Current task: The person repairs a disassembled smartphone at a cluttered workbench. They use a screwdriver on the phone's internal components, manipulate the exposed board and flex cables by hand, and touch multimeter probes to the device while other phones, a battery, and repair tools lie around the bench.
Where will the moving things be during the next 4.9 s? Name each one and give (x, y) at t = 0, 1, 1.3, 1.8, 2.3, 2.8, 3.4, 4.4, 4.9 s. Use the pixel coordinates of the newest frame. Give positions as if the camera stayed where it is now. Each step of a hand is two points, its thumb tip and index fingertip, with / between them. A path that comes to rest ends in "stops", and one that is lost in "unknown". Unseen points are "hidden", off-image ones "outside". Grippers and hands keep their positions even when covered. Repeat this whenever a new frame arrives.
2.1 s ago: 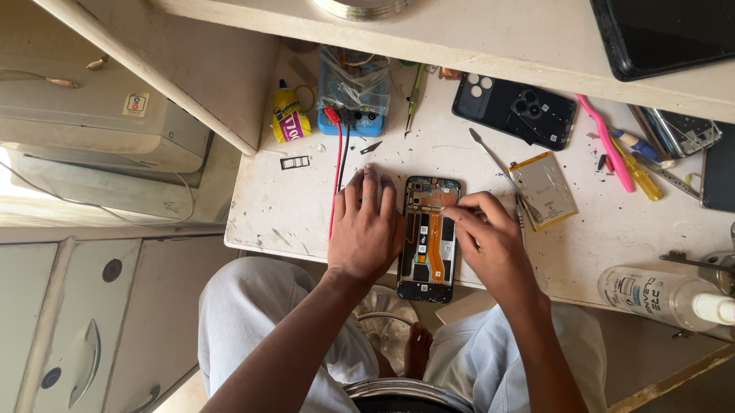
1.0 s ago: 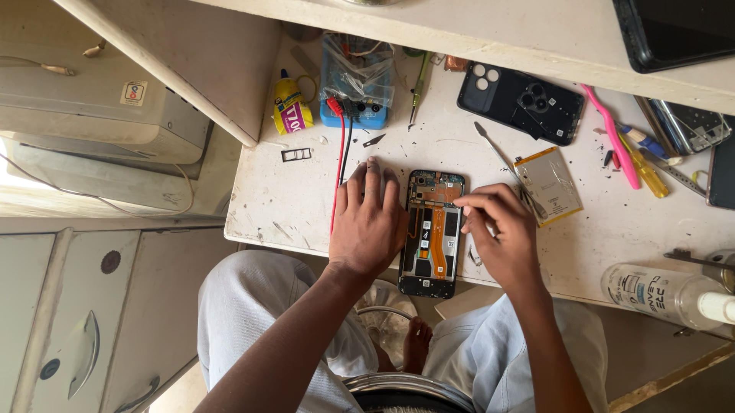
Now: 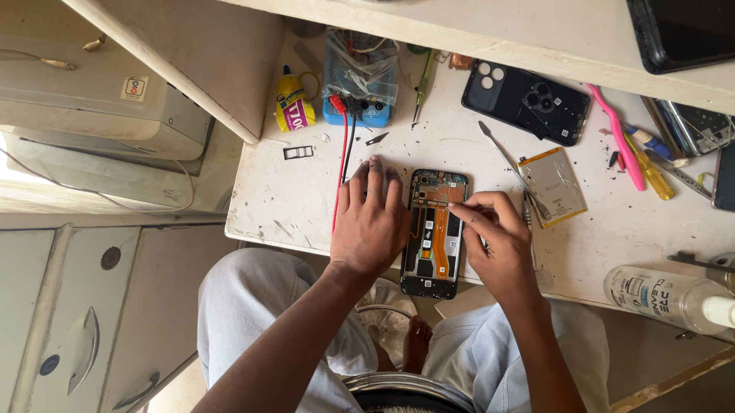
slim silver metal precision tool: (527, 218) (527, 218) (527, 218) (562, 178) (516, 211) (510, 217) (502, 222) (511, 223) (510, 223)
left hand: (401, 209)/(387, 171) (406, 181)/(392, 144) (414, 173)/(401, 137) (452, 129)/(439, 93) (474, 193)/(462, 158) (479, 212)/(466, 177) (462, 224)/(449, 188) (478, 226)/(464, 190) (474, 227)/(459, 191)
right hand: (467, 225)/(451, 207) (469, 193)/(453, 174) (497, 178)/(483, 163) (581, 128)/(594, 125) (580, 208)/(581, 192) (577, 233)/(573, 216) (559, 247)/(555, 230) (578, 250)/(572, 233) (576, 252)/(569, 235)

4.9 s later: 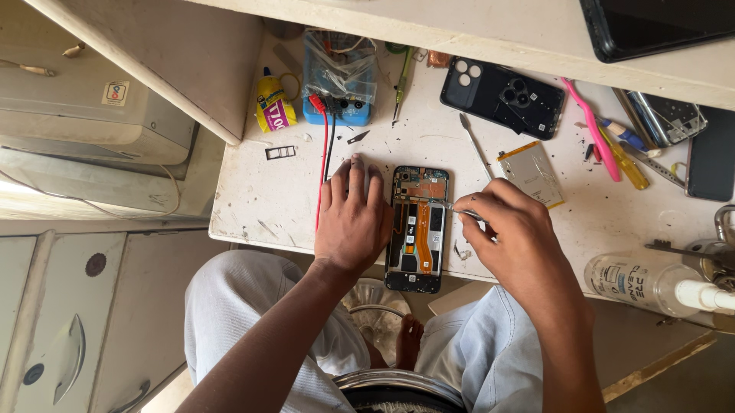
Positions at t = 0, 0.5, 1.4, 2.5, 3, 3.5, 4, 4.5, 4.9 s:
slim silver metal precision tool: (469, 213) (462, 223) (461, 236) (458, 242) (461, 239) (463, 256) (462, 280) (452, 271) (450, 271)
left hand: (385, 203)/(370, 167) (383, 211)/(367, 175) (379, 219)/(364, 184) (378, 225)/(363, 189) (378, 221)/(363, 186) (375, 226)/(360, 190) (375, 232)/(361, 197) stops
right hand: (464, 221)/(458, 204) (457, 230)/(452, 213) (455, 241)/(448, 224) (454, 246)/(448, 231) (456, 242)/(450, 227) (457, 258)/(452, 244) (457, 278)/(457, 265) (452, 277)/(451, 265) (451, 277)/(448, 265)

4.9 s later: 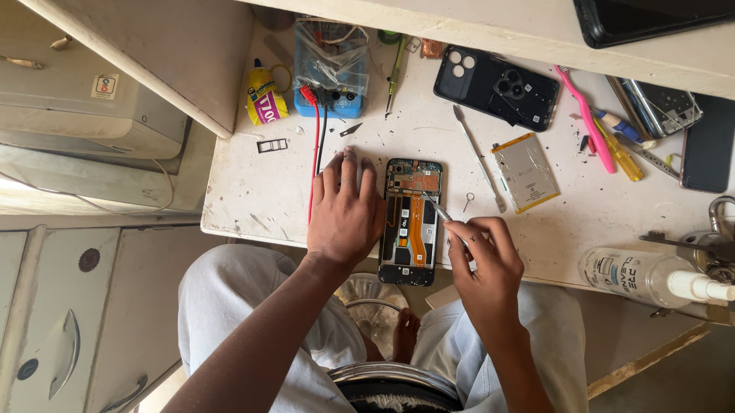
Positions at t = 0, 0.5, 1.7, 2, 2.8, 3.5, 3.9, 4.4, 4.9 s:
slim silver metal precision tool: (451, 225) (452, 223) (450, 221) hidden hidden hidden hidden (457, 246) (423, 259)
left hand: (379, 196)/(363, 160) (378, 197)/(364, 161) (382, 204)/(366, 167) (382, 210)/(368, 173) (379, 224)/(367, 195) (379, 225)/(366, 196) (374, 228)/(362, 195) stops
right hand: (452, 235)/(449, 222) (454, 238)/(450, 224) (452, 237)/(450, 221) (442, 207)/(446, 198) (433, 213)/(454, 211) (447, 221)/(445, 205) (437, 222)/(433, 213) (455, 303)/(428, 268) (428, 317)/(396, 260)

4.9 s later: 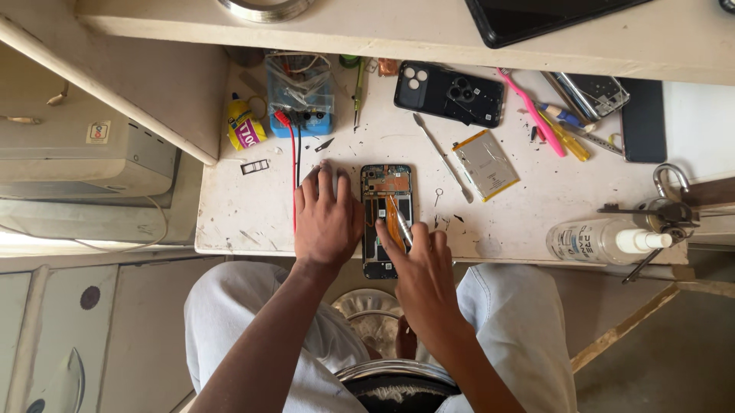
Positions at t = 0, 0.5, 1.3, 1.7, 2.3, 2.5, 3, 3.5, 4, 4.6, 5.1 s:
slim silver metal precision tool: (403, 226) (404, 211) (404, 208) (488, 194) (503, 196) (503, 196) (503, 196) (503, 196) (503, 196) (498, 194) (494, 203)
left hand: (354, 199)/(342, 174) (354, 199)/(340, 173) (352, 196)/(339, 171) (353, 193)/(342, 166) (389, 201)/(353, 159) (384, 195)/(355, 156) (376, 191)/(354, 153) stops
right hand: (412, 271)/(378, 223) (407, 256)/(379, 205) (404, 239)/(385, 199) (475, 219)/(477, 183) (426, 223)/(425, 196) (407, 219)/(411, 191) (404, 215)/(402, 182) (402, 209)/(404, 178) (404, 211)/(404, 179) (492, 192)/(497, 181) (414, 205)/(416, 174)

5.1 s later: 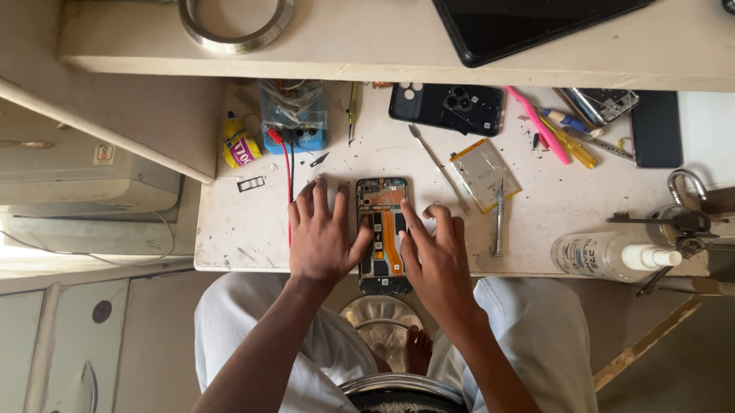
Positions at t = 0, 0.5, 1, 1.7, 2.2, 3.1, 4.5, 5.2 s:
opened smartphone with orange flex cable: (384, 235) (384, 235) (384, 235) (374, 234) (370, 236) stops
left hand: (366, 223)/(340, 184) (362, 226)/(334, 188) (350, 234)/(325, 194) (342, 234)/(323, 204) (341, 239)/(318, 207) stops
right hand: (401, 238)/(402, 206) (395, 242)/(393, 206) (403, 268)/(406, 250) (377, 310)/(376, 286) (373, 312)/(373, 287) (490, 247)/(500, 244) (391, 286)/(408, 282) (400, 308)/(398, 295)

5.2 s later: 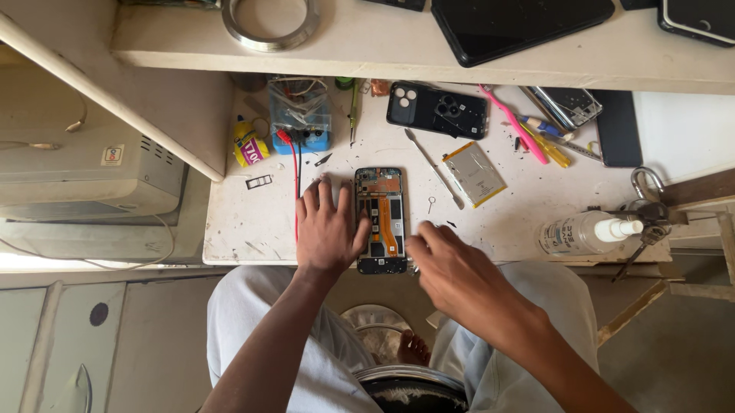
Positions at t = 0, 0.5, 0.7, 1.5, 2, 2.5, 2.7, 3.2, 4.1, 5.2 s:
right hand: (423, 265)/(421, 253) (430, 269)/(420, 253) (420, 272)/(428, 261) (420, 265)/(418, 249) (422, 268)/(419, 250) (413, 262)/(414, 254) (406, 264)/(407, 256) (404, 272)/(398, 255) (409, 274)/(397, 259) (393, 260)/(405, 245)

